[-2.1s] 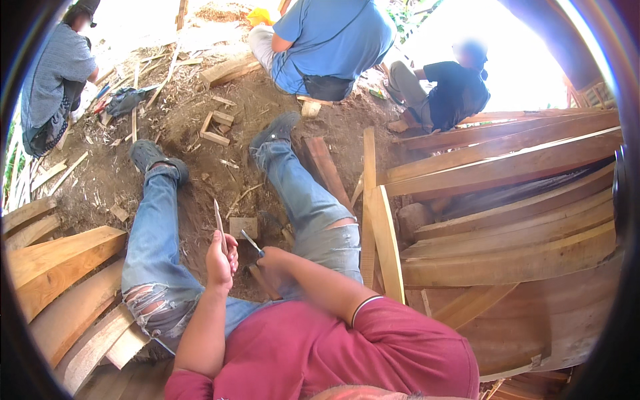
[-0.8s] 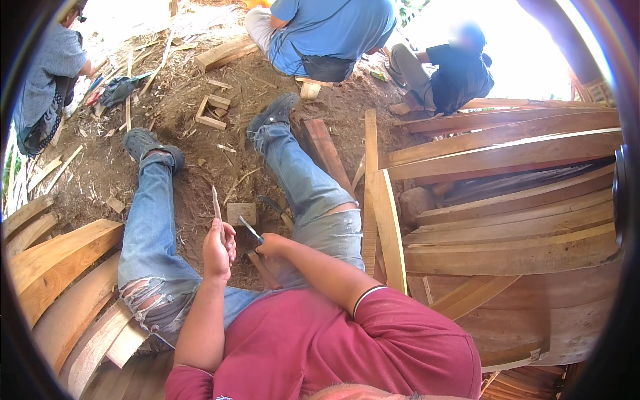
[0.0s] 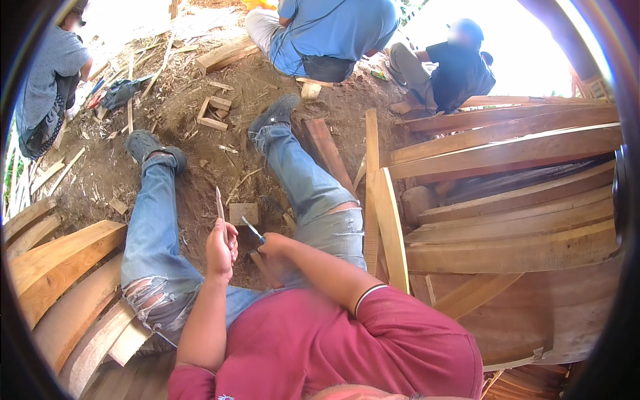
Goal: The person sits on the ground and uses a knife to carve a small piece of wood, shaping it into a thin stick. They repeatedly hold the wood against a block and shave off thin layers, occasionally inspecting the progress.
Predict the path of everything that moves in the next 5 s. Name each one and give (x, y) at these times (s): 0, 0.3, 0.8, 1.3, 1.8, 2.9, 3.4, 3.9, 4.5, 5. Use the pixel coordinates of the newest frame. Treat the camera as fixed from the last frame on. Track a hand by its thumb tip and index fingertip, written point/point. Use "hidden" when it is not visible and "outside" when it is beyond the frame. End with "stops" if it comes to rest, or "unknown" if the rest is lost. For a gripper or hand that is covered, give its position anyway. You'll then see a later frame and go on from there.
thin carved wooden stick: (221, 214) (224, 210) (228, 209) (225, 214) (238, 220) stops
left hand: (217, 220)/(233, 234) (221, 218)/(235, 231) (223, 216)/(237, 230) (225, 216)/(235, 222) (239, 223)/(244, 228) (243, 222)/(250, 228) (244, 221)/(251, 230) (242, 221)/(253, 228) stops
right hand: (260, 251)/(264, 250) (260, 250)/(265, 248) (265, 239)/(267, 241) (263, 233)/(260, 235) (265, 242)/(258, 231) stops

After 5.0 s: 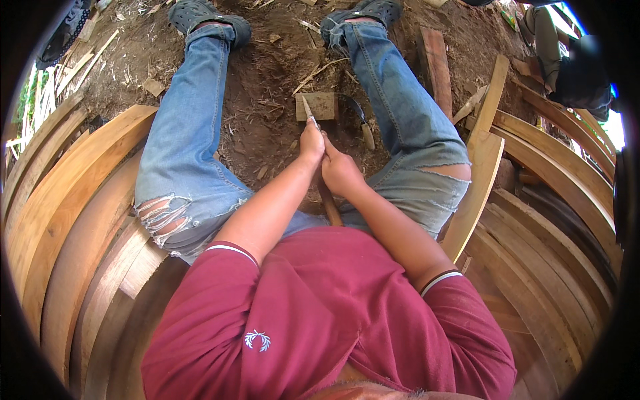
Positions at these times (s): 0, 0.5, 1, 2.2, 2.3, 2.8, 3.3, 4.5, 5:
thin carved wooden stick: (308, 112) (303, 100) (236, 66) (145, 343) (136, 341) (91, 276) (83, 229) (92, 198) (105, 178)
blue-handled chisel: (320, 131) (321, 130) (280, 120) (268, 294) (259, 296) (201, 293) (168, 253) (175, 221) (193, 208)
left hand: (308, 118)/(323, 127) (303, 105)/(316, 113) (242, 89)/(273, 104) (180, 362)/(242, 323) (171, 362)/(226, 324) (120, 307)/(164, 279) (99, 258)/(136, 236) (113, 230)/(137, 210) (125, 220)/(143, 175)
right hand: (327, 156)/(325, 136) (328, 152)/(325, 131) (306, 177)/(293, 131) (305, 300)/(279, 322) (300, 302)/(269, 321) (264, 303)/(211, 321) (227, 278)/(170, 275) (236, 250)/(174, 239) (248, 240)/(192, 224)

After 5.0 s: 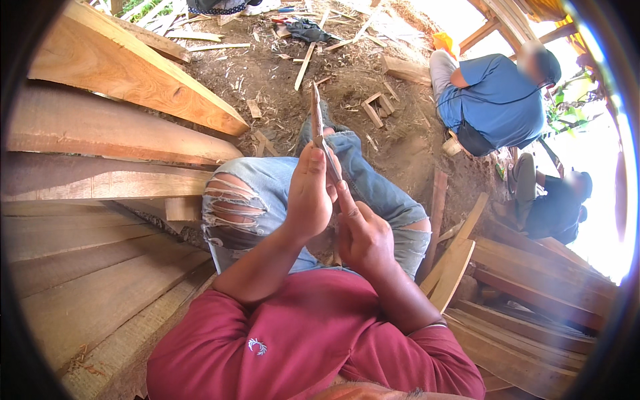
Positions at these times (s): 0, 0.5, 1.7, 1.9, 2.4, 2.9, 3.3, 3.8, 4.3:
thin carved wooden stick: (317, 124) (310, 125) (319, 125) (324, 127) (328, 128) (330, 131) (338, 132) (352, 147) (369, 166)
blue-handled chisel: (338, 180) (333, 183) (344, 196) (345, 197) (346, 204) (350, 207) (386, 204) stops
left hand: (313, 150)/(331, 144) (309, 147)/(330, 144) (317, 144)/(335, 151) (322, 145)/(339, 153) (320, 147)/(340, 153) (324, 152)/(345, 151) (336, 156)/(348, 146) (344, 163)/(358, 159) (361, 178)/(368, 177)
right hand: (346, 220)/(341, 184) (339, 223)/(338, 186) (348, 216)/(344, 189) (347, 217)/(340, 196) (352, 226)/(348, 196) (356, 228)/(348, 205) (388, 215)/(376, 195) (386, 219)/(393, 195) (387, 215)/(392, 203)

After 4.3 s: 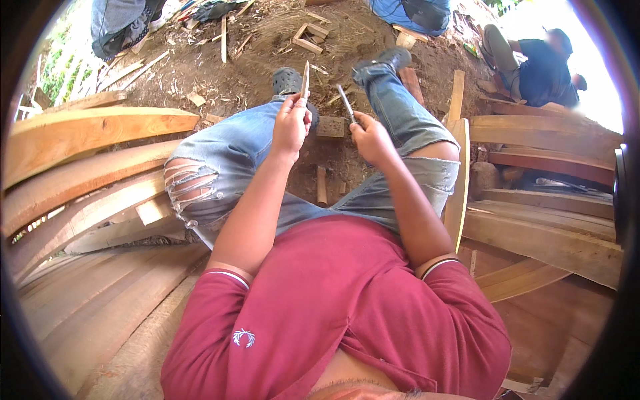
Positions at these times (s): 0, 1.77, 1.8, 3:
thin carved wooden stick: (305, 87) (311, 90) (309, 88) (350, 132)
blue-handled chisel: (351, 115) (335, 159) (335, 159) hidden
curved knife with wooden handle: hidden (351, 147) (350, 147) (370, 126)
left hand: (302, 101)/(310, 97) (308, 100)/(316, 101) (307, 99)/(315, 100) (361, 137)/(360, 139)
right hand: (353, 126)/(356, 113) (350, 154)/(357, 158) (351, 153)/(356, 158) (371, 147)/(372, 142)

